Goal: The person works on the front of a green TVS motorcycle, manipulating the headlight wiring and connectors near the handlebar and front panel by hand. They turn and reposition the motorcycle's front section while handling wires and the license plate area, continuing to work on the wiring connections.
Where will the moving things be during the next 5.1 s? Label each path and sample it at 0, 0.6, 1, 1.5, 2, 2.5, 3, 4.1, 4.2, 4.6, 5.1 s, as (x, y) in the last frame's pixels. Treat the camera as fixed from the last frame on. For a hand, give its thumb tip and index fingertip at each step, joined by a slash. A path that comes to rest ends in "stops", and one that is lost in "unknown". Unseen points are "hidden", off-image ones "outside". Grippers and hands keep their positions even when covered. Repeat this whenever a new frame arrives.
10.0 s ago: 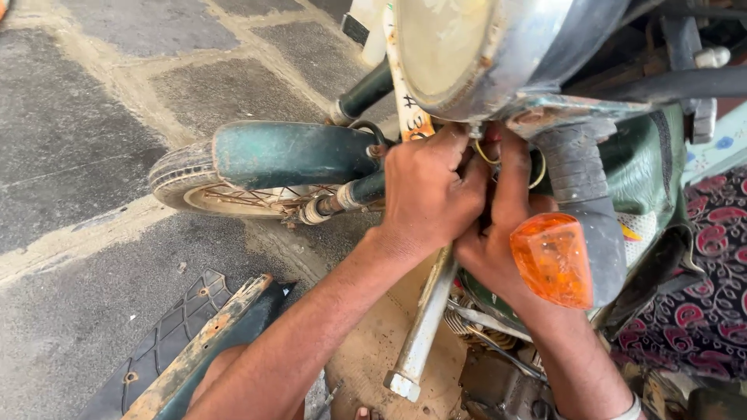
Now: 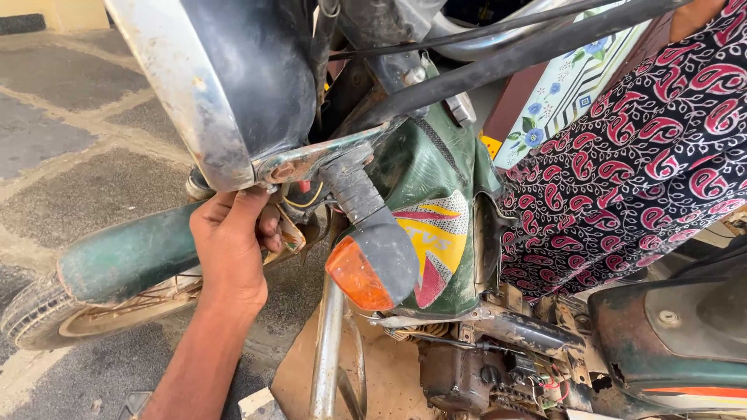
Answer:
steel tumbler: hidden hidden (625, 279) (631, 244) (670, 183) hidden hidden hidden hidden hidden hidden
motorcycle front section (headlight, fork and wheel): (228, 134) (249, 133) (243, 134) (248, 127) (251, 127) (239, 123) (265, 126) (283, 155) (276, 152) (277, 154) (273, 160)
left hand: (259, 184)/(271, 193) (277, 179)/(287, 183) (278, 176)/(286, 181) (280, 175)/(286, 182) (276, 176)/(284, 182) (275, 177)/(284, 181) (285, 188)/(278, 180) (280, 184)/(291, 196) (269, 174)/(282, 179) (269, 167)/(278, 171) (263, 174)/(282, 182)

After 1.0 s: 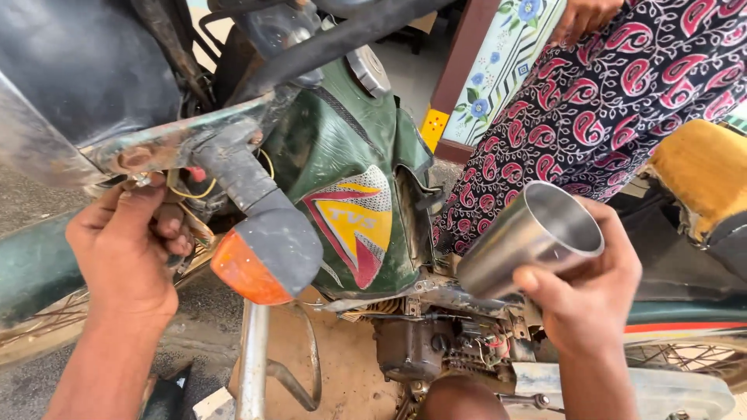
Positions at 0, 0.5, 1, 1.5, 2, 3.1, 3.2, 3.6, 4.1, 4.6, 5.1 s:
steel tumbler: (528, 241) (539, 205) (569, 139) hidden hidden hidden hidden hidden hidden hidden hidden
motorcycle front section (headlight, fork and wheel): (93, 134) (98, 126) (103, 125) (87, 121) (123, 121) (160, 153) (150, 150) (153, 152) (148, 160) (158, 170) (165, 175)
left hand: (151, 178)/(165, 182) (154, 177)/(165, 183) (150, 178)/(163, 184) (150, 180)/(163, 182) (156, 192)/(151, 183) (156, 186)/(176, 199) (139, 176)/(160, 181) (140, 168)/(155, 172) (131, 178)/(161, 184) (228, 216)/(147, 177) (228, 232)/(137, 168)
right hand: (529, 265)/(562, 208) (536, 212)/(572, 181) (574, 174)/(632, 157) (415, 296)/(415, 289) (329, 299)/(316, 291) (238, 352)/(217, 337) (241, 354)/(217, 336) (244, 357)/(212, 335) (245, 361)/(215, 339) (249, 412)/(235, 325) outside/(224, 394)

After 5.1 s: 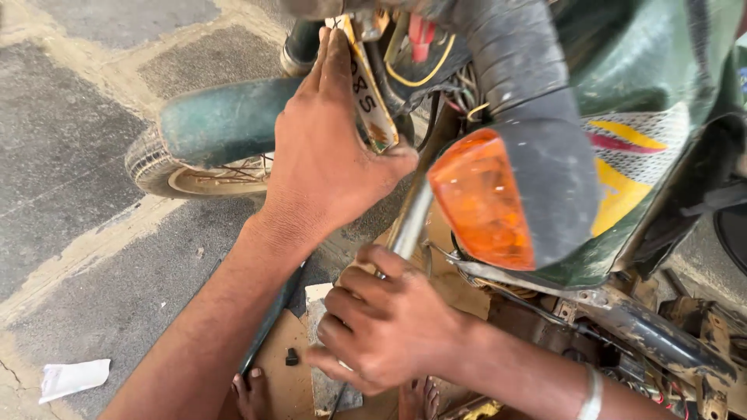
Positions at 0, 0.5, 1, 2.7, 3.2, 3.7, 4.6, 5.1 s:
motorcycle front section (headlight, fork and wheel): (362, 47) outside outside hidden hidden hidden outside outside
left hand: (405, 144)/(340, 25) (370, 104)/outside outside unknown
right hand: (316, 364)/(347, 325) (351, 404)/(375, 342) outside/(373, 369) (360, 402)/(369, 348) (330, 373)/(354, 336) (348, 364)/(353, 352) (342, 415)/(353, 372) (339, 384)/(351, 355)

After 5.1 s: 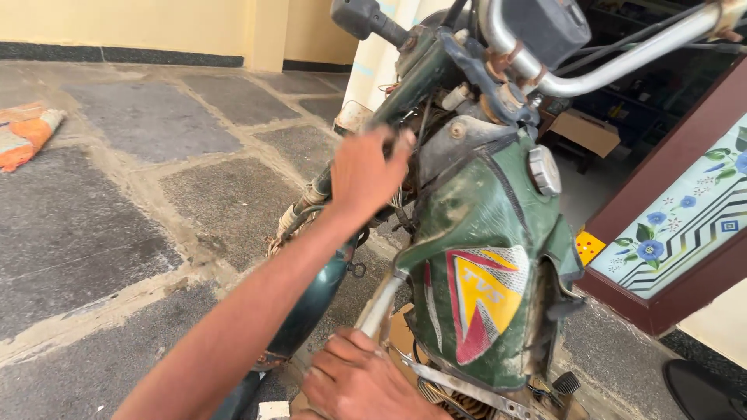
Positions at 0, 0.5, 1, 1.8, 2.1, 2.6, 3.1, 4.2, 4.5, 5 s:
bundle of thin wires: (403, 187) (403, 187) (381, 173) (371, 175) (373, 167) (373, 176) (361, 180) (357, 183) (354, 182) (378, 182)
left hand: (413, 133)/(395, 136) (368, 194)/(362, 185) (366, 190)/(378, 193) (361, 191)/(375, 190) (358, 191)/(370, 185) (324, 210)/(337, 208) (313, 223)/(320, 219) (308, 233)/(304, 239) (311, 235)/(305, 244) (280, 279)/(280, 292)
right hand: (313, 411)/(326, 388) (319, 378)/(314, 367) (297, 383)/(298, 371) (363, 200)/(359, 192) (350, 194)/(359, 191) (359, 188)/(366, 186) (324, 213)/(332, 211) (337, 200)/(332, 215) (338, 198)/(333, 210) (356, 195)/(350, 205)

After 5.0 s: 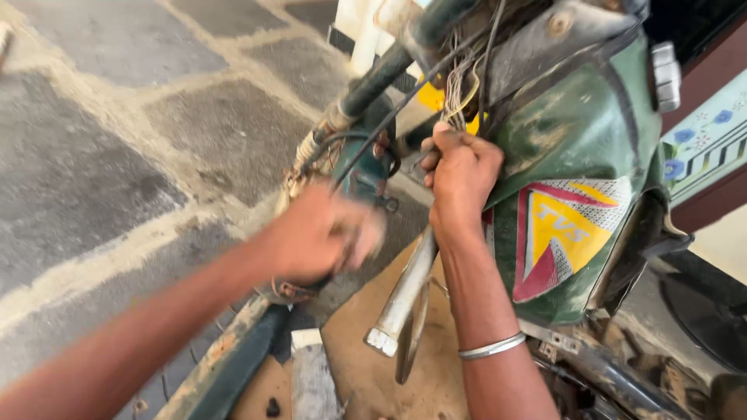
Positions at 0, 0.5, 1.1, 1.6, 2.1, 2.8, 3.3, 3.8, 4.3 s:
bundle of thin wires: (458, 107) (461, 100) (466, 93) (438, 97) (433, 100) (442, 100) (439, 96) (433, 94) (433, 84)
left hand: (354, 232)/(358, 248) (314, 336)/(329, 341) (431, 166)/(410, 156) (392, 127)/(380, 130) (420, 106)/(387, 107) (446, 87)/(442, 86) (439, 83)/(444, 89) (433, 86)/(428, 87) (429, 86)/(427, 87)
right hand: (434, 125)/(425, 138) (441, 116)/(427, 138) (454, 113)/(440, 144) (502, 112)/(475, 115) (433, 131)/(434, 115) (450, 127)/(442, 121) (456, 127)/(469, 101) (461, 122)/(477, 99) (446, 132)/(470, 91)

